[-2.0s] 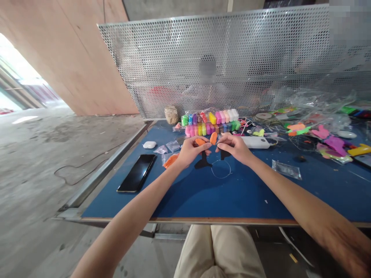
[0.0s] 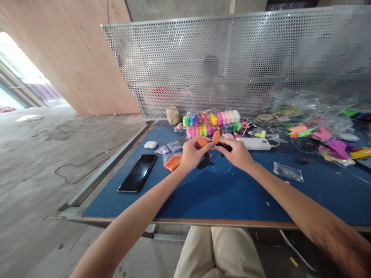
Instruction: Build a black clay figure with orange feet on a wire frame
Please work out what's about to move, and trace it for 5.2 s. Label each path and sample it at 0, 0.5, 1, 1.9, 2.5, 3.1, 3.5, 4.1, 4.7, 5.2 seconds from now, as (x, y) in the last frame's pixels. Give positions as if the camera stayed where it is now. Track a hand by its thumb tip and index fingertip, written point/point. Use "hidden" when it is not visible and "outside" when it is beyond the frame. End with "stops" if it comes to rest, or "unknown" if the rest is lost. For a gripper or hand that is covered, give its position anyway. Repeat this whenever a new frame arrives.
left hand: (214, 144)/(212, 142) (215, 146)/(213, 143) (213, 143)/(210, 141) (214, 152)/(215, 142) (215, 153)/(214, 147) (213, 151)/(212, 148) (215, 155)/(217, 145) (215, 155)/(215, 150) stops
right hand: (216, 148)/(214, 142) (216, 147)/(216, 154) (215, 150)/(215, 143) (218, 149)/(216, 145) (219, 151)/(215, 146) (216, 155)/(216, 141) (220, 152)/(220, 147) (218, 159)/(219, 140) (218, 158)/(217, 144) (219, 150)/(219, 145)

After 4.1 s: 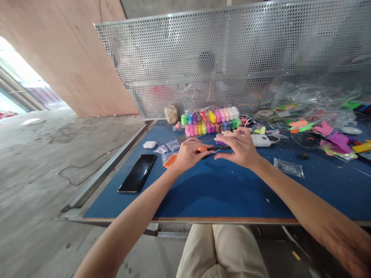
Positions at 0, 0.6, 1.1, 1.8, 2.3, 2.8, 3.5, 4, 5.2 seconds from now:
left hand: (214, 153)/(214, 148) (214, 152)/(213, 147) (215, 152)/(215, 147) (213, 148)/(213, 145) (212, 147)/(212, 142) (207, 146)/(211, 141) (210, 142)/(210, 142) (210, 143)/(210, 142) (212, 143)/(211, 145)
right hand: (217, 157)/(217, 138) (217, 156)/(215, 142) (218, 148)/(218, 143) (219, 149)/(216, 142) (219, 147)/(216, 140) (220, 148)/(213, 145) (219, 146)/(217, 145) (217, 146)/(215, 145) (217, 143)/(214, 141)

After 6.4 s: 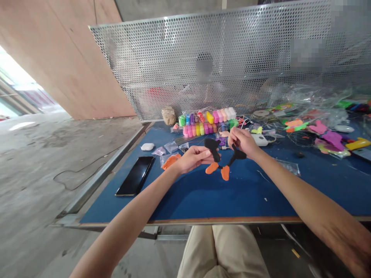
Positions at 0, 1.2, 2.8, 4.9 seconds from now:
black clay figure with orange feet on wire: (223, 159) (221, 157) (212, 145) (216, 162)
left hand: (210, 154)/(211, 158) (216, 159)/(207, 162) unknown
right hand: (232, 127)/(236, 139) (230, 128)/(234, 140) (219, 145)/(219, 141) (217, 146)/(219, 149)

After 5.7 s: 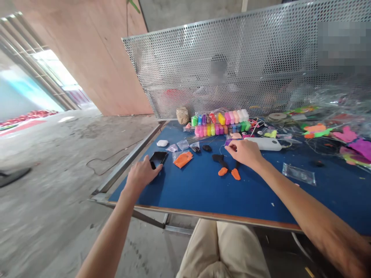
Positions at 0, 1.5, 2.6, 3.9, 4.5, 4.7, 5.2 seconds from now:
plastic bag of orange clay: (183, 159) (224, 147) (221, 150) (210, 158) (185, 161) (183, 161) (182, 157)
small piece of orange clay: hidden hidden hidden hidden (267, 121) (251, 123) (248, 144)
left hand: (162, 165)/(150, 162) (226, 154)/(222, 145) (219, 152)/(215, 158) (223, 159)/(217, 165) (193, 157)/(195, 156) (191, 156)/(196, 154) (215, 147)/(216, 148)
right hand: (227, 147)/(231, 151) (228, 149)/(222, 143) (226, 149)/(223, 146) (223, 158)/(218, 158) (272, 117)/(269, 112) (253, 123)/(251, 119) (251, 146)/(242, 143)

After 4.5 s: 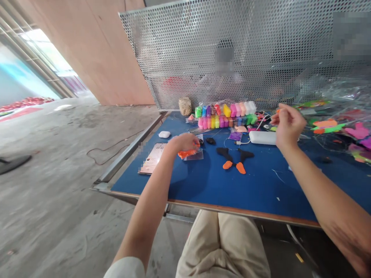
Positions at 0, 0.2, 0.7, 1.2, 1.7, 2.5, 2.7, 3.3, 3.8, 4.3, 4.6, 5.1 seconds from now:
small piece of orange clay: (278, 114) (261, 115) (256, 138) (243, 152) (239, 153) (232, 145) hidden hidden hidden (232, 150) hidden hidden
left hand: (197, 149)/(199, 148) (195, 149)/(199, 146) (221, 140)/(221, 141) (242, 151)/(242, 156) (241, 156)/(242, 156) (234, 147)/(233, 150) (234, 150)/(233, 151) (231, 148)/(231, 149) (231, 148)/(239, 141) (235, 154)/(236, 145) (235, 157)/(235, 158) (237, 156)/(238, 157)
right hand: (284, 110)/(281, 104) (263, 116)/(261, 111) (259, 140)/(249, 136) (246, 153)/(241, 145) (244, 156)/(235, 151) (239, 148)/(232, 144) (237, 151)/(230, 147) (252, 142)/(244, 141) (243, 151)/(239, 149) (243, 152)/(233, 145) (242, 155)/(230, 153) (242, 155)/(237, 153)

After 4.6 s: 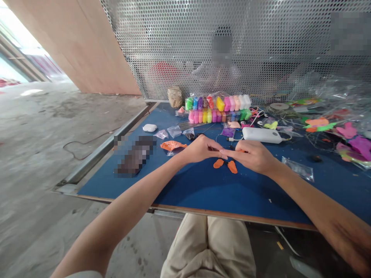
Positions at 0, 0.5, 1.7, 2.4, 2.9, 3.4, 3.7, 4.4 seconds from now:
left hand: (227, 157)/(227, 157) (229, 156)/(231, 157) (231, 147)/(234, 148) (225, 148)/(224, 151) (216, 143)/(217, 145) (215, 159)/(213, 163) (217, 164)/(214, 165) (219, 165)/(214, 164)
right hand: (234, 154)/(221, 153) (235, 154)/(230, 152) (232, 150)/(229, 149) (234, 146)/(231, 147) (226, 160)/(224, 161) (224, 165)/(221, 166) (223, 165)/(222, 164) (230, 166)/(221, 167)

